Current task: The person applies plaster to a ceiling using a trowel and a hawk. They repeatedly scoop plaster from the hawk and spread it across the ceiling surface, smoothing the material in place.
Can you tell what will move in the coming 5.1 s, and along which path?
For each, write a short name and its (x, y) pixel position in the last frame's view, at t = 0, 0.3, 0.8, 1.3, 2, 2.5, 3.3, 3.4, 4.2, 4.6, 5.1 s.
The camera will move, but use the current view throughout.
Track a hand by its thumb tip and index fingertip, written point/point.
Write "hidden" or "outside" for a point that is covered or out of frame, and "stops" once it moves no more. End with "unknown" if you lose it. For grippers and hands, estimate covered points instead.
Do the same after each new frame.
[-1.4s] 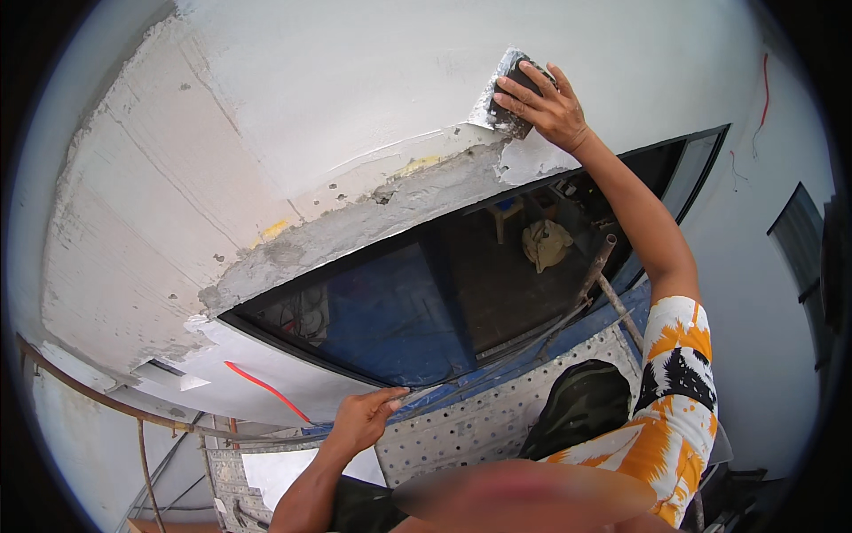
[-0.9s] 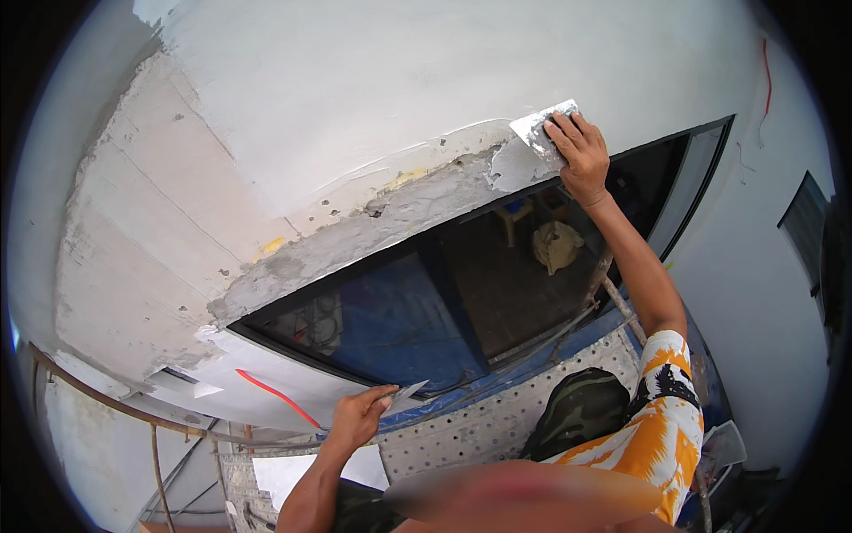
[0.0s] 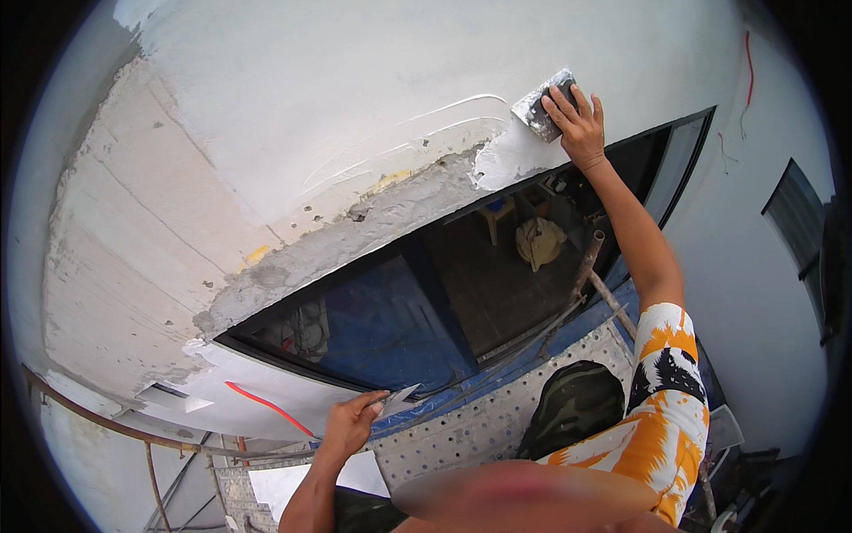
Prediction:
plaster-covered steel scraper with dark grip: (546, 105) (475, 167) (355, 152) (546, 133) (569, 61) (500, 147) (413, 135) (480, 111) (264, 224) (430, 124) (512, 196)
shiny wide steel scraper: (398, 401) (398, 401) (401, 410) (398, 399) (398, 408) (377, 415) (392, 415) (394, 411) (398, 395) (393, 409) (374, 362)
left hand: (380, 405)/(384, 393) (383, 407)/(387, 395) (384, 416)/(390, 404) (382, 403)/(387, 390) (379, 414)/(384, 401) (359, 423)/(363, 410) (372, 421)/(378, 408) (375, 418)/(380, 406) (384, 400)/(389, 387) (376, 417)/(379, 404) (341, 355)/(352, 344)
right hand: (566, 113)/(544, 97) (495, 172)/(474, 159) (373, 160)/(352, 155) (555, 138)/(547, 119) (578, 91)/(573, 62) (509, 164)/(495, 134) (425, 142)/(401, 141) (499, 117)/(468, 112) (283, 230)/(266, 226) (451, 134)/(421, 130) (522, 210)/(511, 188)

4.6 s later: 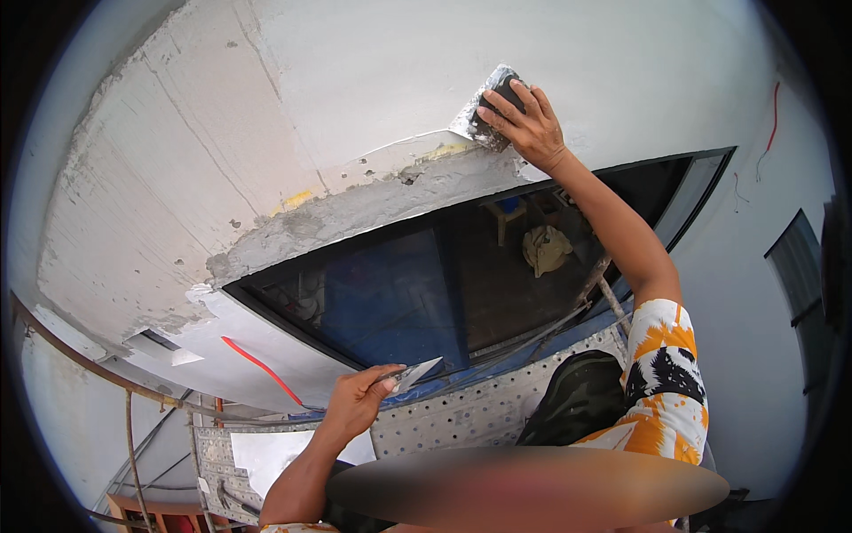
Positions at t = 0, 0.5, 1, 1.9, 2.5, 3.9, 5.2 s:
plaster-covered steel scraper with dark grip: (489, 108) (552, 188) (485, 252) (408, 108) (495, 95) (289, 290) (383, 426)
shiny wide steel scraper: (414, 374) (397, 326) (364, 310) (302, 365) (330, 364) (276, 358) outside
white plaster mixing board: (270, 456) (270, 456) (270, 456) (270, 456) (270, 456) (270, 456) (329, 487)
left hand: (397, 380)/(399, 369) (365, 315)/(378, 305) (344, 300)/(360, 289) (264, 359)/(279, 339) (293, 353)/(305, 342) (244, 365)/(251, 350) outside
right hand: (506, 121)/(481, 111) (557, 202)/(553, 179) (512, 258)/(490, 242) (451, 121)/(417, 103) (510, 107)/(480, 97) (314, 307)/(279, 280) (378, 414)/(378, 426)

